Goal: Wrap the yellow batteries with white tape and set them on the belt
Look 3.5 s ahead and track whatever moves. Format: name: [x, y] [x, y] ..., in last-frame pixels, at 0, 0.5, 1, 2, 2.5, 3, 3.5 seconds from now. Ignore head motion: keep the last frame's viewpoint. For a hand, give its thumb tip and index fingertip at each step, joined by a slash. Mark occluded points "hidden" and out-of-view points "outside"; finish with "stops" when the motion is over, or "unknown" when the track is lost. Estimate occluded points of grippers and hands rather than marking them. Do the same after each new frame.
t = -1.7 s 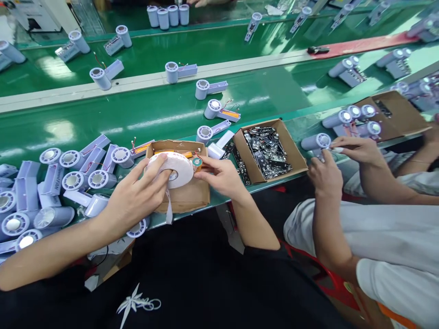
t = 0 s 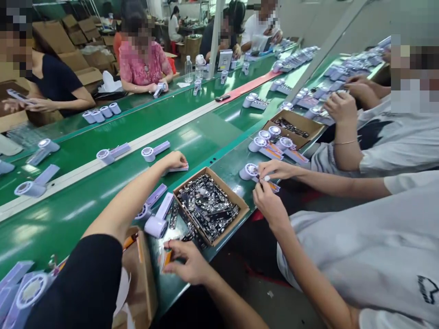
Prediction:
white tape roll: [121, 289] [121, 289] [121, 289] [121, 289] [121, 289] [49, 317] [69, 312]
yellow battery: [166, 259] [160, 262] [153, 266] [102, 206] [77, 232] stops
lavender handheld fan shell: [154, 151] [160, 146] [127, 186] [137, 191] [120, 192] [144, 180] [144, 180]
left hand: [185, 168]/[183, 168] [178, 142]/[171, 145] [115, 193]/[111, 196] [114, 193]/[119, 193] [113, 228]/[114, 223] outside/[55, 328] outside

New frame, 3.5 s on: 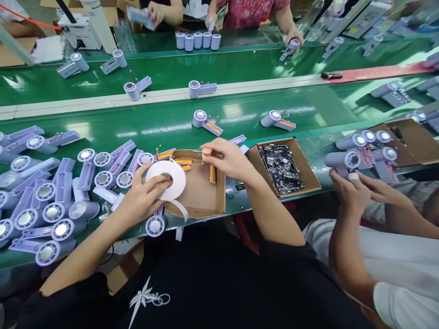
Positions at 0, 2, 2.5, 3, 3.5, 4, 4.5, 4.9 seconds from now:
white tape roll: [166, 180] [195, 196] [195, 196] [195, 196] [193, 187] [172, 170] [178, 182] [185, 179]
yellow battery: [206, 151] [201, 127] [194, 135] [213, 130] [245, 121] stops
yellow battery: [213, 174] [213, 174] [213, 174] [213, 174] [213, 174] [211, 171] [213, 163] [207, 178]
lavender handheld fan shell: [235, 142] [189, 132] [199, 128] [214, 124] [237, 117] stops
left hand: [161, 194]/[171, 185] [191, 128]/[191, 131] unknown
right hand: [201, 159]/[199, 152] [199, 132]/[197, 124] [199, 140]/[203, 137] [210, 141]/[211, 141] [207, 207]/[218, 205] [204, 185]/[209, 184] [200, 173]/[202, 169] [202, 184]/[197, 171]

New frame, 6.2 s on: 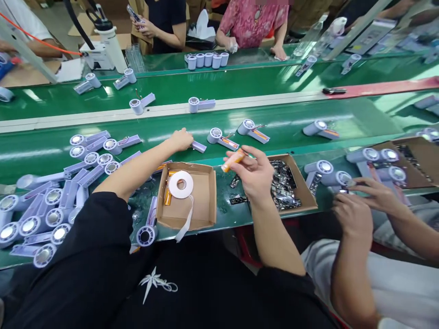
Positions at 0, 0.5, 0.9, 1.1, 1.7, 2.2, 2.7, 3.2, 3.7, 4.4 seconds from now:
white tape roll: [181, 184] [181, 184] [181, 184] [181, 184] [183, 185] [176, 181] [183, 195] [193, 190] [194, 203] [194, 203]
yellow battery: [233, 160] [201, 144] [205, 143] [208, 143] [231, 184] [223, 191] [209, 198] [230, 180] [258, 185] [261, 179]
lavender handheld fan shell: [193, 144] [195, 144] [196, 142] [199, 143] [209, 139] [209, 139] [209, 139] [209, 139] [209, 139] [207, 150]
left hand: [187, 149]/[189, 146] [195, 138]/[195, 139] [195, 137]/[198, 139] [198, 137]/[200, 138] [188, 188]/[190, 181] [165, 190]/[175, 189] [161, 200]/[185, 204] [179, 201]/[198, 201] unknown
right hand: [227, 164]/[238, 148] [198, 148]/[197, 141] [195, 147]/[196, 144] [203, 134]/[203, 138] [234, 167]/[230, 170] [222, 177]/[221, 176] [197, 185]/[194, 185] [226, 179]/[227, 164] [264, 184]/[270, 172] [257, 176]/[267, 167]

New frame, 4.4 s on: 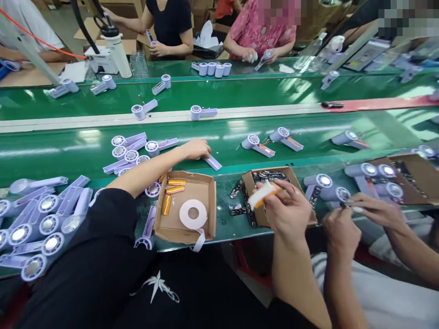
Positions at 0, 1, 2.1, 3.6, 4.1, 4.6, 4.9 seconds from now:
white tape roll: [193, 214] [193, 214] [158, 186] [190, 198] stops
yellow battery: [263, 195] [218, 162] [273, 163] stops
yellow battery: hidden hidden hidden [232, 191] [253, 210] [243, 213] [237, 210]
lavender handheld fan shell: [209, 159] [214, 159] [263, 157] stops
lavender handheld fan shell: hidden hidden hidden hidden [180, 159] [200, 141] [217, 149]
left hand: [204, 156]/[208, 161] [218, 153]/[221, 153] [153, 204]/[163, 199] [182, 177]/[189, 171] [197, 145]/[195, 134] [196, 143]/[193, 142] [211, 161]/[212, 145]
right hand: [260, 192]/[270, 182] [214, 164]/[219, 158] [173, 249]/[184, 256] [234, 187]/[238, 177] [253, 211]/[257, 202] [240, 212]/[243, 202] [232, 208]/[234, 197]

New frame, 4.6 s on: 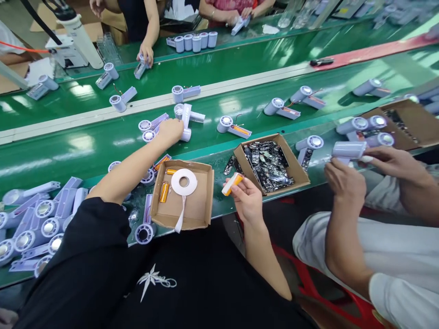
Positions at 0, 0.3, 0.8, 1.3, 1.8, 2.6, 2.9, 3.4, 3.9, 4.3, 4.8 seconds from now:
yellow battery: [233, 184] [225, 181] [228, 183] [220, 172] [204, 137] [229, 140] stops
lavender handheld fan shell: [185, 123] [203, 129] [200, 126] [199, 139] [200, 138] [219, 141] stops
lavender fan shell with battery: [156, 167] hidden hidden hidden hidden [154, 168] [155, 168] [139, 128] [145, 147] stops
lavender handheld fan shell: [145, 225] [145, 225] [145, 225] [145, 225] [145, 225] [145, 225] [145, 225] [145, 225] [147, 224] [127, 208] [126, 215]
bunch of lavender fan shells: [152, 129] [152, 129] [152, 129] [152, 129] [152, 129] [152, 129] [170, 126] [172, 130] [177, 137] [156, 143] [128, 160]
left hand: [182, 127]/[179, 126] [200, 143]/[198, 126] [201, 146]/[208, 137] [192, 145]/[195, 142] [199, 134]/[200, 132] [156, 166]/[155, 163] [152, 184]/[158, 171] [144, 141]/[145, 129] [161, 229]/[156, 210] [138, 216]/[141, 203] [165, 229]/[173, 219]
right hand: [231, 185]/[235, 176] [223, 183]/[225, 172] [226, 186]/[228, 175] [219, 175]/[225, 163] [205, 140]/[203, 135] [175, 152]/[179, 150] [184, 146]/[172, 134] [186, 142]/[173, 117] [188, 148]/[183, 121] [174, 146]/[159, 120] [152, 154]/[124, 132]

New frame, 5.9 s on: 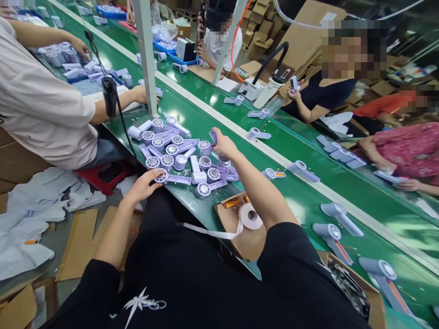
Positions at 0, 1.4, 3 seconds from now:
white tape roll: [251, 216] [251, 211] [230, 194]
right hand: [211, 149]/[212, 129] [247, 214]/[249, 212] [253, 203]/[251, 196]

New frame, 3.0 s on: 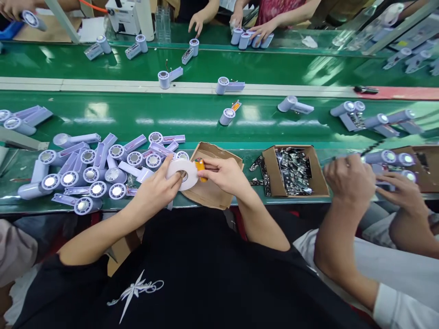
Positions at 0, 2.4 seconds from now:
white tape roll: [182, 174] [207, 179]
yellow battery: [200, 170] [256, 156]
left hand: [170, 184]/[184, 182] [104, 105]/[94, 100]
right hand: [195, 175]/[192, 167] [257, 154]/[256, 157]

